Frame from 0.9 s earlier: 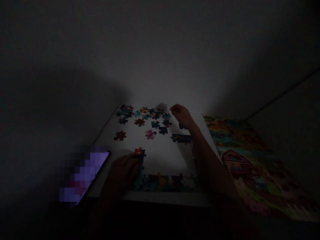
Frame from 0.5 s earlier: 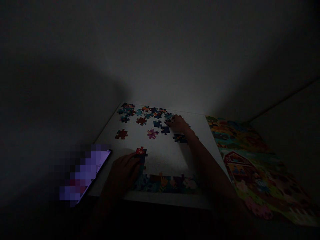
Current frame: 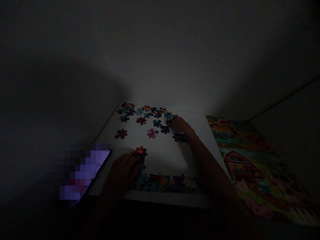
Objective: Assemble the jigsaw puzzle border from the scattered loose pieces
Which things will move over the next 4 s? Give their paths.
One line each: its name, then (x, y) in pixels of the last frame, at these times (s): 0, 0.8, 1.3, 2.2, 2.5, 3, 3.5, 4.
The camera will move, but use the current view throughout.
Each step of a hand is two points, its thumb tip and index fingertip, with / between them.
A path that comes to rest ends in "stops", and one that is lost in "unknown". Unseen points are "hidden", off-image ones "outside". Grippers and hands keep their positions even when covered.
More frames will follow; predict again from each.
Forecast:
dark navy edge piece with red detail: (170, 122) (162, 121) (141, 140) (142, 141) stops
left hand: (137, 164)/(140, 157) (138, 163)/(141, 153) (138, 163)/(141, 153) (138, 164)/(141, 153) (138, 161)/(139, 150) (136, 157)/(140, 147) stops
right hand: (168, 124)/(172, 120) (161, 125)/(159, 121) (139, 143)/(138, 136) (142, 144)/(141, 139) (142, 144)/(141, 139) (141, 144)/(141, 140) (142, 143)/(141, 140) (148, 135)/(146, 136)

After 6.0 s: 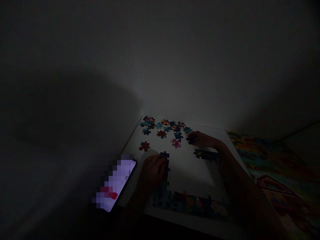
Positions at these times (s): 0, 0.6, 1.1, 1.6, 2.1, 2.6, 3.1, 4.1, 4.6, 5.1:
dark blue corner puzzle piece: (191, 140) (190, 140) (190, 140) (190, 140) (190, 140) (190, 140) (188, 139) (170, 142) (165, 146) (165, 146)
right hand: (194, 144)/(187, 137) (204, 138)/(200, 133) (211, 139)/(206, 135) (213, 135)/(209, 133) (212, 135)/(208, 133) (193, 139)/(192, 133) (186, 142)/(188, 136) (173, 142)/(169, 138) (167, 147)/(163, 143) (167, 147)/(162, 144)

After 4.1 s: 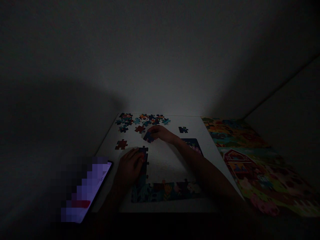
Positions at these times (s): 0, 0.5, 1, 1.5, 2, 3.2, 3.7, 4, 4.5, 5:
dark blue corner puzzle piece: (149, 136) (144, 141) stops
left hand: (141, 158)/(143, 154) (141, 158)/(144, 154) (141, 158)/(143, 154) (141, 157)/(143, 152) (144, 159)/(142, 148) (144, 136)/(147, 135) stops
right hand: (151, 136)/(147, 133) (146, 142)/(141, 139) (146, 142)/(140, 140) (144, 144)/(140, 141) (146, 139)/(143, 141) (172, 123)/(167, 121) (178, 126)/(174, 125) (187, 130)/(183, 126) (185, 133)/(182, 127) (186, 130)/(182, 127)

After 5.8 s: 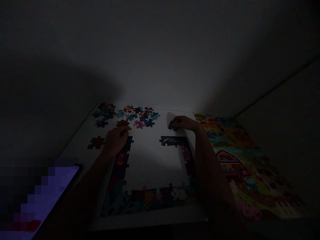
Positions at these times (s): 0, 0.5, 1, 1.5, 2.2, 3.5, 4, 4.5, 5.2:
blue edge piece with yellow streak: (173, 125) (168, 124) (166, 124) (156, 124) (142, 133) (135, 143) stops
right hand: (173, 126)/(172, 124) (171, 123)/(170, 122) (169, 124)/(168, 122) (161, 125)/(159, 123) (148, 136)/(139, 129) (138, 142)/(135, 140) (138, 140)/(136, 139) (137, 141)/(136, 139) (136, 146)/(135, 140)

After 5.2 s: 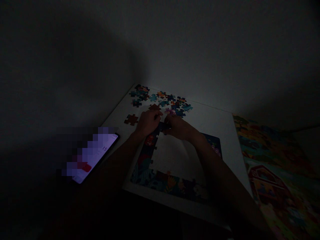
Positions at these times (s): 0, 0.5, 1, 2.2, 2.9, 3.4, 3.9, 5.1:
left hand: (158, 116)/(163, 115) (158, 116)/(163, 115) (157, 117)/(162, 115) (158, 117)/(163, 115) (162, 117)/(159, 123) (161, 117)/(159, 123) (162, 117)/(160, 122) (157, 115)/(160, 110)
right hand: (165, 131)/(164, 126) (164, 131)/(164, 127) (148, 137)/(144, 131) (172, 119)/(164, 117) (180, 113)/(178, 104) (183, 114)/(181, 109) (191, 112)/(191, 106) (192, 111)/(189, 106)

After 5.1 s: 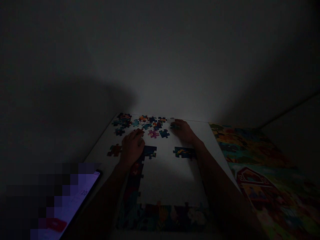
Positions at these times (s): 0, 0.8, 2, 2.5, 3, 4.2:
blue and teal puzzle piece: (164, 133) (169, 134) (171, 139) stops
left hand: (142, 140)/(144, 134) (141, 140)/(144, 135) (145, 140)/(147, 138) (148, 144)/(150, 141) (149, 147)/(152, 144) (149, 146)/(152, 143)
right hand: (173, 129)/(170, 125) (167, 138)/(165, 130) (172, 134)/(170, 135) (174, 129)/(178, 123) (176, 129)/(178, 123) (163, 132)/(159, 131)

